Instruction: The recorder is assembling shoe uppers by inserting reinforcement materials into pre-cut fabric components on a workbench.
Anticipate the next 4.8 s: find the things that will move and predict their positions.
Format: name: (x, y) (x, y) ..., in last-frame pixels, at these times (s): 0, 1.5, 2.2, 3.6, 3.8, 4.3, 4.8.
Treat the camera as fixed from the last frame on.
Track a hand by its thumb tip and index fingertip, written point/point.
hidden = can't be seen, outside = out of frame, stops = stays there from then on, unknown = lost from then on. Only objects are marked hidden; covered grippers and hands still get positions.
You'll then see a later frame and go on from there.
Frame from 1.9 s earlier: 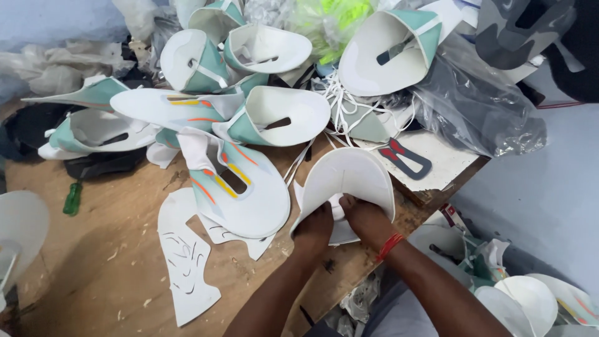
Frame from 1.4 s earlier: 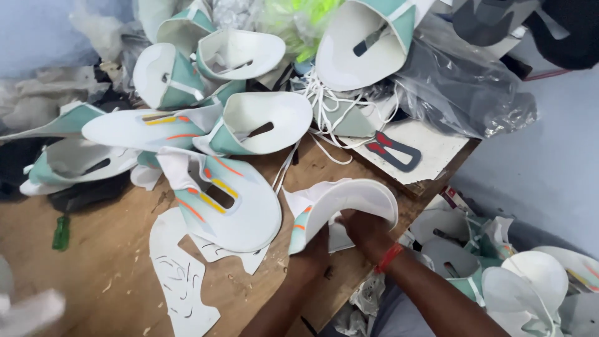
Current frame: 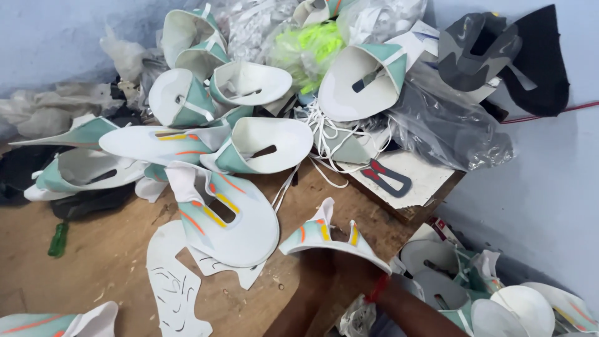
white and teal shoe upper: (332, 242) (313, 234) (315, 226) (347, 255) (342, 255) (283, 251) (302, 252)
left hand: (334, 254)/(329, 243) (314, 254)/(315, 257) (314, 244)/(314, 238) (357, 271)/(362, 258) (355, 262)/(357, 247) (299, 252)/(299, 231) (308, 251)/(313, 235)
right hand: (329, 249)/(322, 238) (336, 261)/(324, 237) (331, 260)/(324, 233) (344, 254)/(340, 235) (331, 264)/(329, 241) (319, 259)/(315, 245) (337, 266)/(331, 252)

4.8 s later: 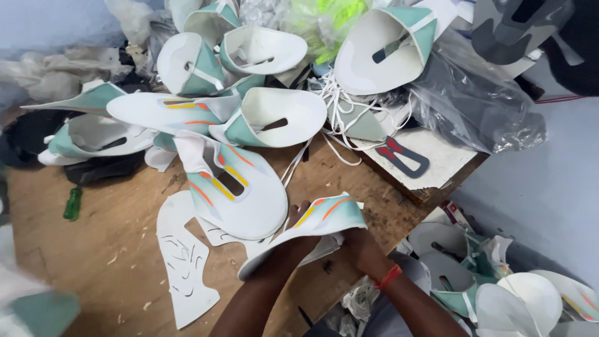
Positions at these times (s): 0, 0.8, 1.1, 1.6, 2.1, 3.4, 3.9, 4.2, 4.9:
white and teal shoe upper: (309, 227) (304, 224) (303, 224) (312, 233) (322, 218) (366, 230) (362, 226) (360, 229) (369, 229)
left hand: (314, 226)/(321, 211) (316, 243)/(320, 220) (331, 251)/(318, 216) (346, 272)/(343, 245) (340, 241)/(324, 211) (328, 234)/(332, 226) (326, 245)/(330, 228) (324, 244)/(330, 231) (329, 255)/(335, 235)
right hand: (343, 243)/(337, 229) (321, 259)/(330, 226) (330, 252)/(328, 229) (344, 262)/(340, 241) (351, 271)/(344, 274) (339, 227)/(340, 211) (346, 226)/(343, 210) (348, 226)/(343, 210) (349, 225)/(348, 213)

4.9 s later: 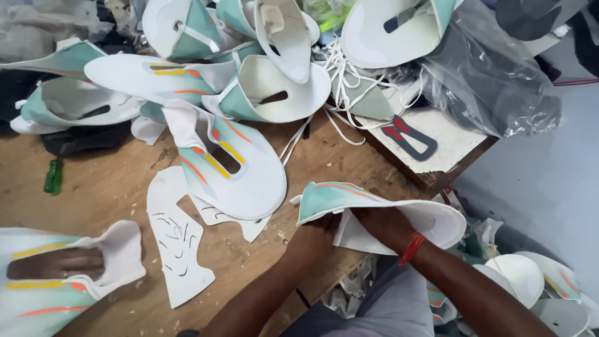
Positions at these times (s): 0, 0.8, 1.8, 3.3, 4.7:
white and teal shoe upper: (374, 213) (372, 211) (373, 214) hidden (531, 325)
white and teal shoe upper: (278, 36) (278, 36) (278, 36) (360, 234) (317, 213)
left hand: (332, 239)/(338, 218) (355, 257)/(350, 219) (324, 228)/(328, 197) (321, 275)/(319, 266) (338, 268)/(344, 262)
right hand: (354, 208)/(353, 195) (360, 224)/(351, 211) (331, 261)/(321, 240) (386, 232)/(384, 205) (363, 212)/(355, 198)

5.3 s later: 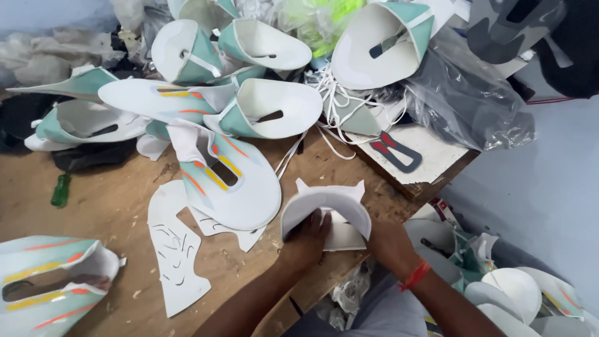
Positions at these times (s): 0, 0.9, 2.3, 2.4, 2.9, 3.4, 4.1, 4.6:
white and teal shoe upper: (326, 208) (343, 185) (323, 193) (338, 179) (337, 188) (338, 219) (336, 204) (312, 197)
left hand: (319, 237)/(324, 214) (326, 214)/(324, 211) (333, 235)/(332, 212) (333, 235)/(331, 211) (336, 243)/(333, 226) (336, 228)/(332, 208) (338, 226)/(331, 195) (310, 213)/(318, 205)
right hand: (367, 238)/(364, 230) (344, 211)/(337, 194) (317, 216)/(314, 208) (319, 211)/(318, 206) (335, 219)/(335, 217) (336, 231)/(335, 222) (340, 221)/(336, 215) (344, 244)/(323, 217)

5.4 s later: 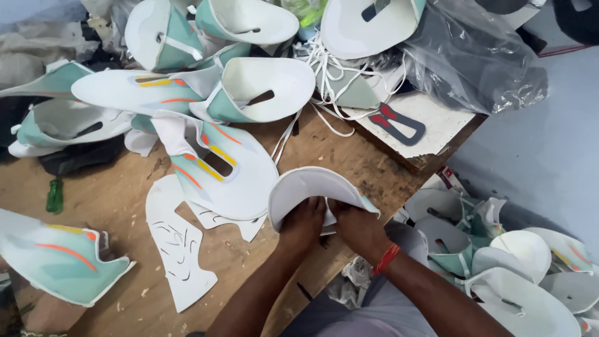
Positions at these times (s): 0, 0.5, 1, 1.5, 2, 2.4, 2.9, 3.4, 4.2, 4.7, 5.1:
white and teal shoe upper: (318, 192) (325, 179) (338, 208) (337, 197) (328, 198) (283, 208) (290, 210) (286, 199) (293, 205) (295, 208) (287, 217)
left hand: (318, 216)/(319, 198) (328, 202)/(328, 191) (332, 211)/(335, 194) (348, 223)/(347, 184) (326, 211)/(331, 196) (307, 215)/(309, 194) (308, 208)/(304, 181) (307, 201)/(303, 175) (305, 206)/(303, 184) (304, 220)/(304, 201) (325, 259)/(322, 230)
right hand: (342, 223)/(332, 196) (343, 215)/(336, 189) (328, 196)/(324, 183) (346, 201)/(342, 179) (322, 225)/(316, 202) (322, 212)/(309, 200) (325, 214)/(315, 200) (332, 208)/(318, 196) (313, 237)/(316, 210) (321, 231)/(318, 210) (304, 244)/(298, 228)

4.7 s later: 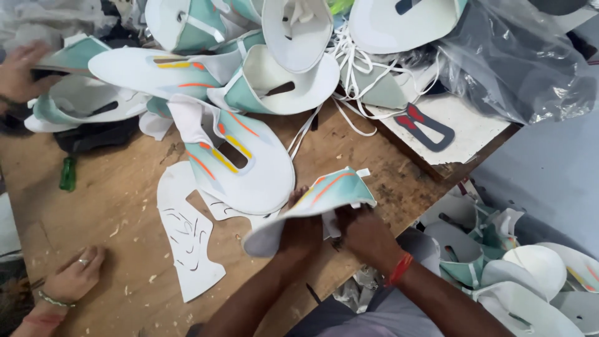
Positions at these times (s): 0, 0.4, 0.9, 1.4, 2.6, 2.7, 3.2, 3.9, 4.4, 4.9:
white and teal shoe upper: (311, 206) (304, 216) (320, 206) (355, 214) (355, 208) (355, 209) (361, 207) (360, 216) (366, 210) (348, 215)
left hand: (319, 219)/(320, 199) (341, 263)/(339, 233) (343, 224)/(324, 192) (338, 253)/(334, 203) (321, 211)/(322, 201) (319, 210)/(323, 203) (320, 231)/(332, 212) (341, 262)/(332, 224) (348, 276)/(341, 233) (354, 300)/(347, 281)
right hand: (338, 233)/(335, 210) (320, 246)/(314, 229) (357, 207)/(350, 207) (347, 225)/(333, 208) (319, 218)/(328, 198) (320, 212)/(331, 193) (333, 210)/(335, 195) (354, 234)/(338, 216) (351, 215)/(342, 198) (316, 246)/(313, 235)

